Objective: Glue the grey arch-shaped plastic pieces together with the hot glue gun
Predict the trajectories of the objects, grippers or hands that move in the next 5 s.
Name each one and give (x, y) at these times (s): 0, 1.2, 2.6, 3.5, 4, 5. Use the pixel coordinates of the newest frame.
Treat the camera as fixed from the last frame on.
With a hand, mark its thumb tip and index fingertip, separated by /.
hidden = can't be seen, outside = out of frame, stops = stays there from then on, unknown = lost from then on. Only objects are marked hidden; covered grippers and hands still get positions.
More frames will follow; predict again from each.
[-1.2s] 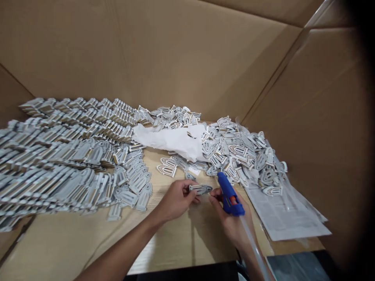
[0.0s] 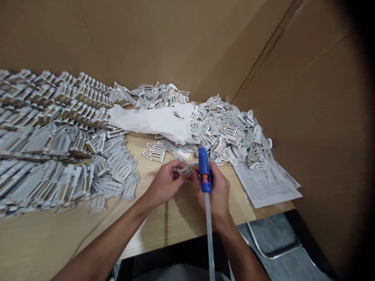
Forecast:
blue hot glue gun: (204, 170) (214, 178) (202, 177) (194, 180) (225, 178) (212, 182)
grey arch-shaped piece: (186, 169) (179, 162) (180, 159) (178, 158) (178, 157) (182, 172)
left hand: (197, 172)/(191, 171) (187, 161)/(181, 159) (187, 165)/(185, 152) (183, 164)/(182, 151) (183, 160)/(176, 161) (186, 166)/(184, 171)
right hand: (194, 172)/(196, 169) (201, 181)/(195, 182) (189, 183)/(190, 181) (181, 183)/(193, 191) (220, 180)/(207, 191) (203, 184)/(200, 191)

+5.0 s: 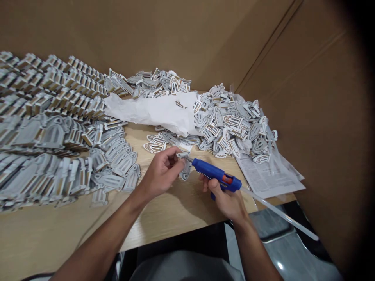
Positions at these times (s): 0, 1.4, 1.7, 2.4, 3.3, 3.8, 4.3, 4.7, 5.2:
blue hot glue gun: (216, 175) hidden (231, 166) hidden (235, 165) (240, 169) (241, 177) (228, 153) (224, 136)
grey arch-shaped piece: (185, 165) (186, 161) (190, 161) (153, 146) hidden hidden hidden hidden hidden
grey arch-shaped piece: (187, 160) (187, 160) (187, 160) (187, 160) (187, 160) (195, 166) (193, 170) (178, 170) (192, 170)
left hand: (189, 159)/(186, 164) (191, 158)/(184, 161) (193, 161)/(185, 161) (153, 152)/(150, 148) (184, 162)/(184, 151) (188, 165)/(185, 157) (190, 165)/(185, 155) (180, 156)/(177, 157) (189, 164)/(189, 160)

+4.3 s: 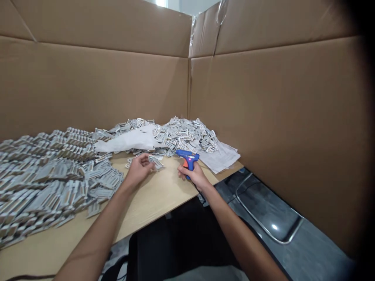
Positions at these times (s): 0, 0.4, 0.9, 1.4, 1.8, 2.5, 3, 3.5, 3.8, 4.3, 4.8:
blue hot glue gun: (188, 158) (177, 149) (173, 141) (173, 140) (168, 147) (170, 147) (165, 153) (166, 151) (168, 150) (164, 153) (164, 154)
grey arch-shaped piece: (155, 162) (148, 166) (156, 164) (157, 172) (148, 164) (158, 165) (158, 163) (156, 161) (148, 158) stops
left hand: (157, 164)/(154, 161) (150, 161)/(149, 164) (157, 164)/(158, 163) (163, 172)/(161, 175) (160, 158)/(157, 165) (161, 160)/(159, 161) (163, 167)/(160, 160) (164, 162)/(159, 159) (155, 159)/(151, 158) (155, 158)/(152, 156) (154, 158)/(153, 155)
right hand: (176, 167)/(181, 169) (168, 158)/(172, 157) (165, 146)/(166, 145) (165, 146)/(166, 147) (159, 156)/(165, 157) (161, 154)/(166, 155) (160, 161)/(164, 159) (158, 158)/(162, 157) (159, 155)/(165, 161) (157, 159)/(165, 162) (157, 160)/(163, 163)

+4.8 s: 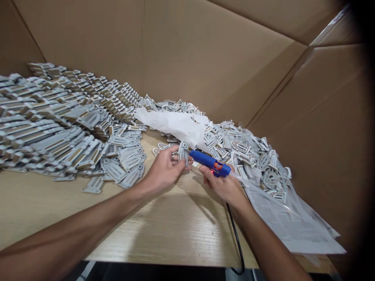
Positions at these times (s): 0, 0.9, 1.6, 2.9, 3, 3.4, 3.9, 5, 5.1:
blue hot glue gun: (210, 163) (208, 166) (228, 158) (215, 164) (214, 165) (209, 167) (222, 160) (236, 153) (229, 154)
left hand: (193, 160)/(193, 154) (184, 161)/(188, 157) (188, 151)/(183, 155) (188, 156)/(187, 157) (188, 156)/(188, 157) (186, 156)/(183, 158) (191, 158)/(186, 159) (140, 125)/(132, 116) (158, 137)/(153, 134)
right hand: (197, 165)/(200, 173) (194, 168)/(200, 178) (217, 157)/(211, 173) (201, 167)/(210, 189) (198, 168)/(211, 189) (195, 170)/(202, 182) (204, 161)/(206, 167) (215, 152)/(218, 163) (212, 155)/(215, 162)

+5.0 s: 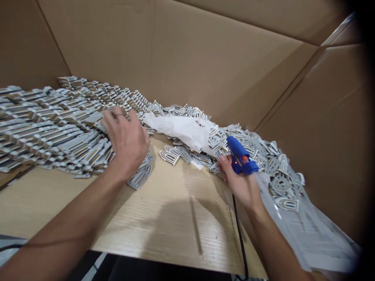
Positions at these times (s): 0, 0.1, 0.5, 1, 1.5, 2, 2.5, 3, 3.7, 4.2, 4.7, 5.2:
blue hot glue gun: (241, 156) (234, 157) (230, 158) (253, 152) (236, 172) (222, 184) (245, 164) (247, 159) (238, 159) (239, 160) (248, 160) (244, 161)
grey arch-shaped piece: (169, 157) (169, 157) (171, 159) (174, 149) (182, 148) (177, 139) (187, 147) (196, 161) (192, 159) (189, 160) (191, 160) (195, 164)
small translucent film piece: hidden hidden hidden hidden hidden hidden (225, 184) (210, 171) (210, 166) (209, 166) (211, 164) (208, 167)
left hand: (148, 128)/(141, 120) (164, 140)/(160, 137) (172, 161)/(170, 158) (176, 150)/(176, 148) (180, 151)/(182, 149) (179, 144)/(177, 141) (188, 152)/(184, 151) (206, 177)/(202, 167) (206, 173)/(197, 165) (203, 173)/(196, 167) (200, 173)/(199, 168) (201, 180)/(206, 171)
right hand: (219, 155)/(223, 166) (216, 157)/(220, 165) (214, 163)/(218, 164) (230, 154)/(234, 161) (233, 192)/(234, 186) (234, 202)/(225, 194) (223, 177)/(227, 179) (215, 163)/(232, 169) (216, 163)/(224, 166) (215, 161)/(227, 170) (218, 160)/(231, 169) (214, 162)/(229, 171)

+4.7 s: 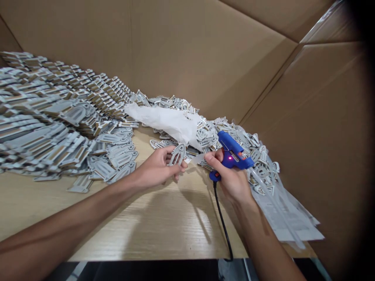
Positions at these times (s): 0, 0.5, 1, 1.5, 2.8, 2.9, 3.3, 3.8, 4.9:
blue hot glue gun: (234, 153) (230, 153) (213, 160) (205, 163) (210, 159) (210, 159) (210, 159) (211, 158) (203, 161)
grey arch-shaped piece: (178, 155) (182, 159) (187, 164) (186, 161) (172, 152) (172, 152) (174, 151) (174, 155) (176, 152)
left hand: (187, 168)/(186, 163) (188, 175)/(193, 166) (192, 177)/(197, 164) (194, 173)/(195, 160) (183, 154)/(180, 151) (182, 154)/(181, 151) (183, 154)/(182, 150) (176, 157)/(183, 157) (183, 162)/(187, 151)
right hand: (205, 154)/(218, 162) (201, 156)/(216, 164) (194, 163)/(199, 166) (192, 162)/(197, 166) (200, 160)/(198, 167) (200, 160)/(198, 167) (198, 161)/(198, 167) (198, 159)/(200, 168) (191, 164)/(193, 169)

